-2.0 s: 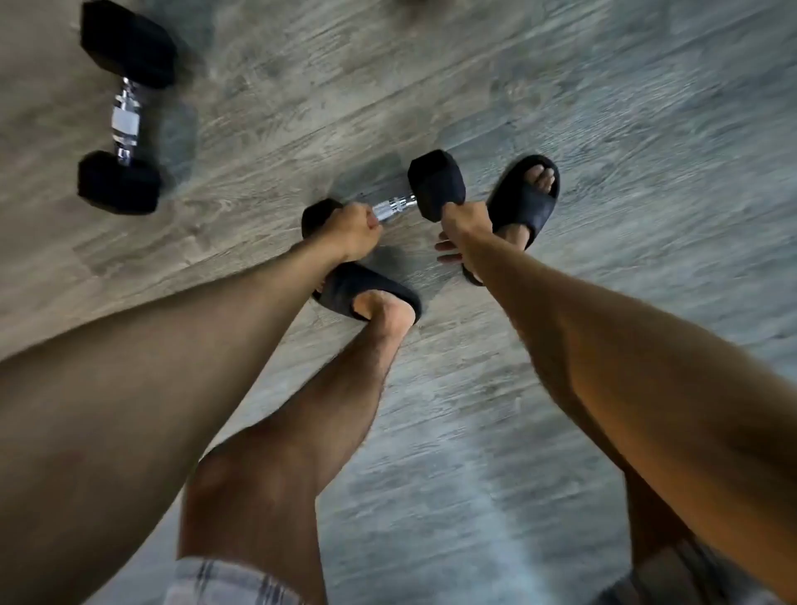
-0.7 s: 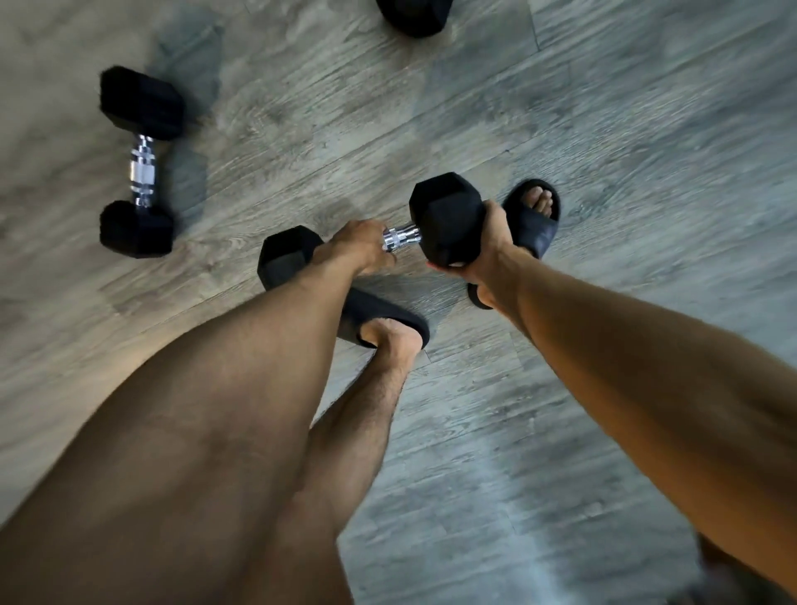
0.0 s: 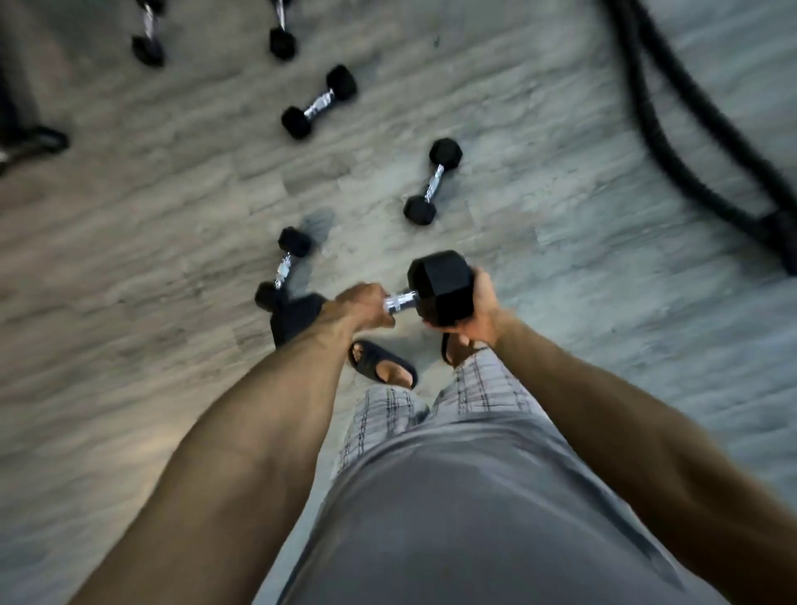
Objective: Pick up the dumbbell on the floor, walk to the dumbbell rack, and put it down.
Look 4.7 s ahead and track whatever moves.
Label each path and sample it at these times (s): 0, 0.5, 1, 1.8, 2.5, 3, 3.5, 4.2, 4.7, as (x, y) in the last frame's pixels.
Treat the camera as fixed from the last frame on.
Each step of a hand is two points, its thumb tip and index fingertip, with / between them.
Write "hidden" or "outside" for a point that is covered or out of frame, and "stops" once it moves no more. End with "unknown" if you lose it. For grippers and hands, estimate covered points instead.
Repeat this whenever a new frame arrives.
large black hex dumbbell: (377, 307) (416, 228) (355, 75) outside outside outside outside outside outside
left hand: (392, 324)/(382, 312) (428, 244)/(416, 238) (379, 102)/(367, 105) outside outside outside outside outside outside
right hand: (462, 271)/(431, 279) (496, 160)/(465, 181) (434, 15)/(411, 41) outside outside outside outside outside outside

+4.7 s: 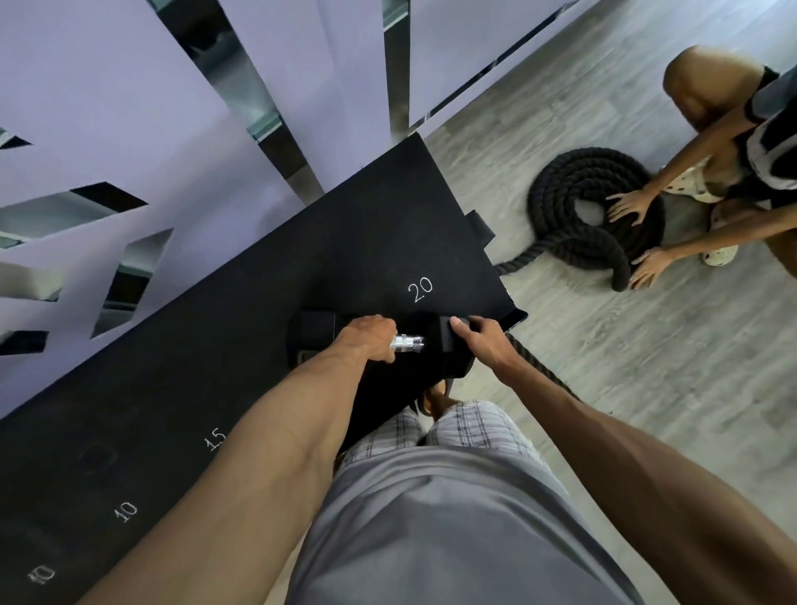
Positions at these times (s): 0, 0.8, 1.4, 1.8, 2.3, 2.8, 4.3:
large black hex dumbbell: (384, 343) (388, 331) (385, 334) (386, 335) (381, 327) (373, 316) (373, 316)
left hand: (386, 357)/(386, 347) (387, 334)/(391, 323) (382, 341)/(386, 331) (382, 343)/(385, 331) (429, 348)/(442, 333) (482, 498)/(479, 489) outside
right hand: (449, 317)/(451, 323) (455, 326)/(462, 330) (453, 334)/(458, 341) (452, 333)/(457, 336) (483, 380)/(487, 378) (496, 571)/(497, 562) outside

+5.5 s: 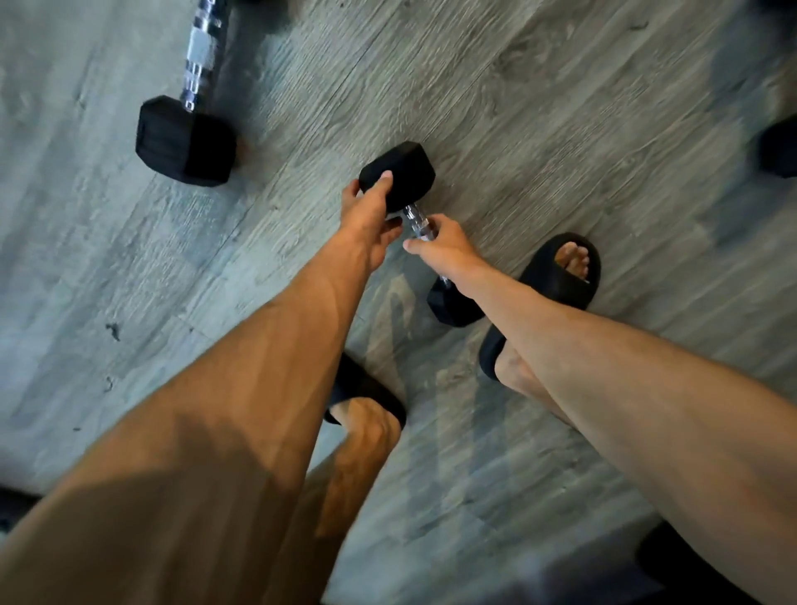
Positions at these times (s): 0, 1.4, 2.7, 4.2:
small black hex dumbbell: (428, 240) hidden hidden outside

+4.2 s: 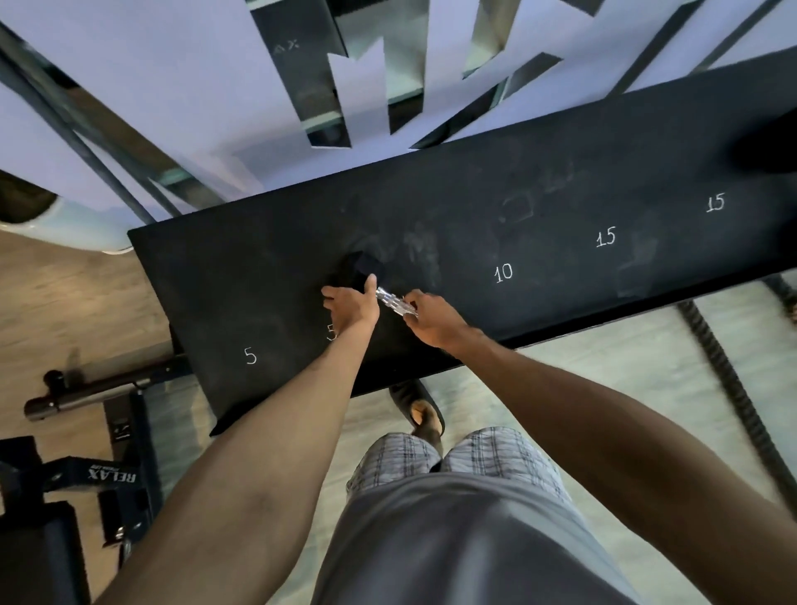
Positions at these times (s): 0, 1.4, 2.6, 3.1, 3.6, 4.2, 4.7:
left hand: (374, 276)/(336, 293) outside outside outside outside outside outside
right hand: (408, 314)/(409, 305) outside outside outside outside outside outside

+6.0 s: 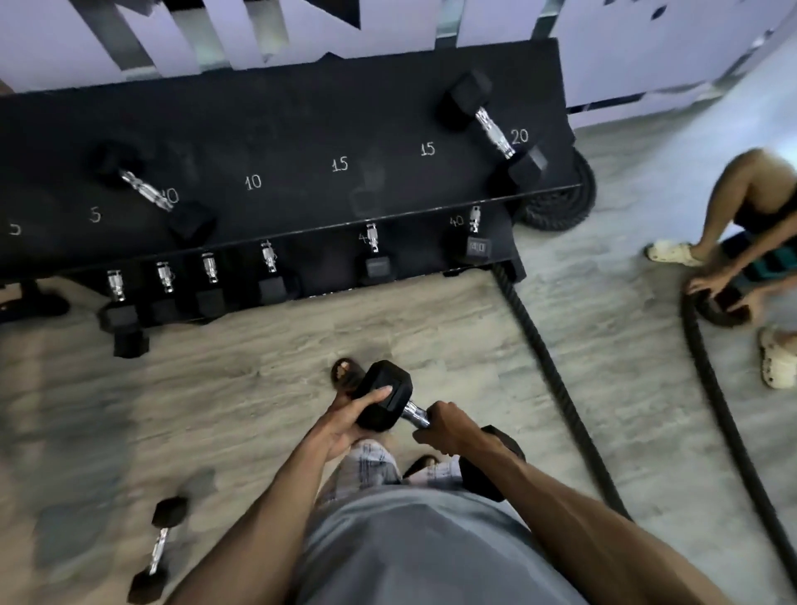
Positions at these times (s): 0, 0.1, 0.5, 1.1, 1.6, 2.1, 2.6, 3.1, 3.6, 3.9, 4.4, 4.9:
medium black hex dumbbell: (437, 427) (428, 402) (388, 290) (346, 201) (337, 198) (343, 204) (331, 188) (329, 194) stops
left hand: (393, 395)/(390, 389) (382, 367)/(381, 365) (333, 264)/(338, 277) (290, 183)/(290, 197) (287, 183)/(284, 194) (292, 201)/(287, 210) (271, 242)/(267, 250) (244, 408)/(243, 411) (223, 523)/(237, 525) (159, 578)/(179, 575) (62, 602)/(83, 599) (127, 587)/(135, 580)
right hand: (421, 437)/(428, 433) (412, 408)/(419, 404) (373, 301)/(385, 299) (334, 217)/(343, 213) (326, 209)/(333, 205) (333, 204)/(339, 204) (280, 184)/(284, 186) (226, 319)/(235, 319) (152, 451)/(163, 443) (81, 520)/(93, 511) (44, 586)/(57, 577) (133, 554)/(136, 551)

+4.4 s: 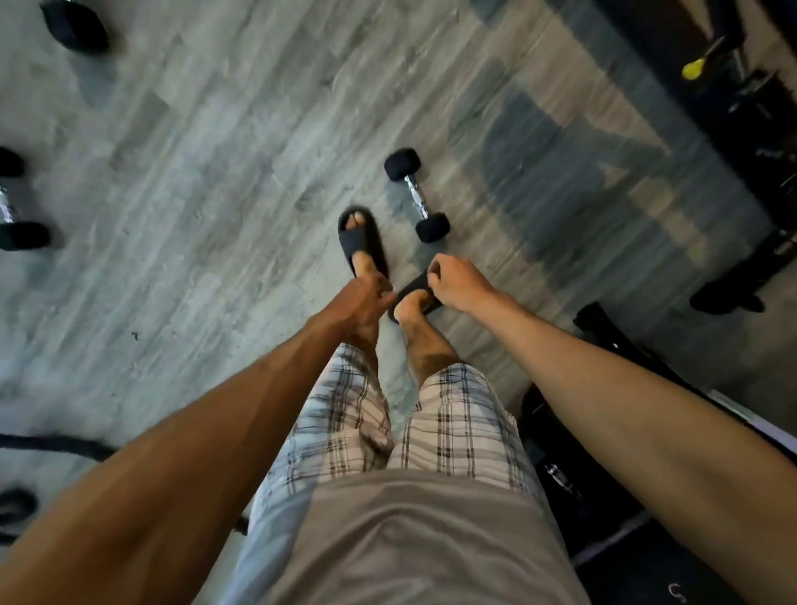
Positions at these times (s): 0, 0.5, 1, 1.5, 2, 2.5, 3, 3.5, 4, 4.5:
small black hex dumbbell: (417, 196) (417, 196) (418, 195) (428, 215) (452, 298) (421, 431) (421, 561) outside outside outside
left hand: (394, 292)/(385, 287) (401, 201)/(400, 206) (403, 160)/(395, 169) (409, 175)/(403, 185) (459, 229)/(462, 235) (471, 408)/(459, 390) (496, 594)/(475, 541) outside outside outside
right hand: (431, 273)/(430, 275) (424, 214)/(426, 212) (406, 191)/(411, 195) (417, 210)/(419, 214) (438, 284)/(439, 290) (414, 417)/(411, 423) (430, 551)/(420, 546) outside outside outside

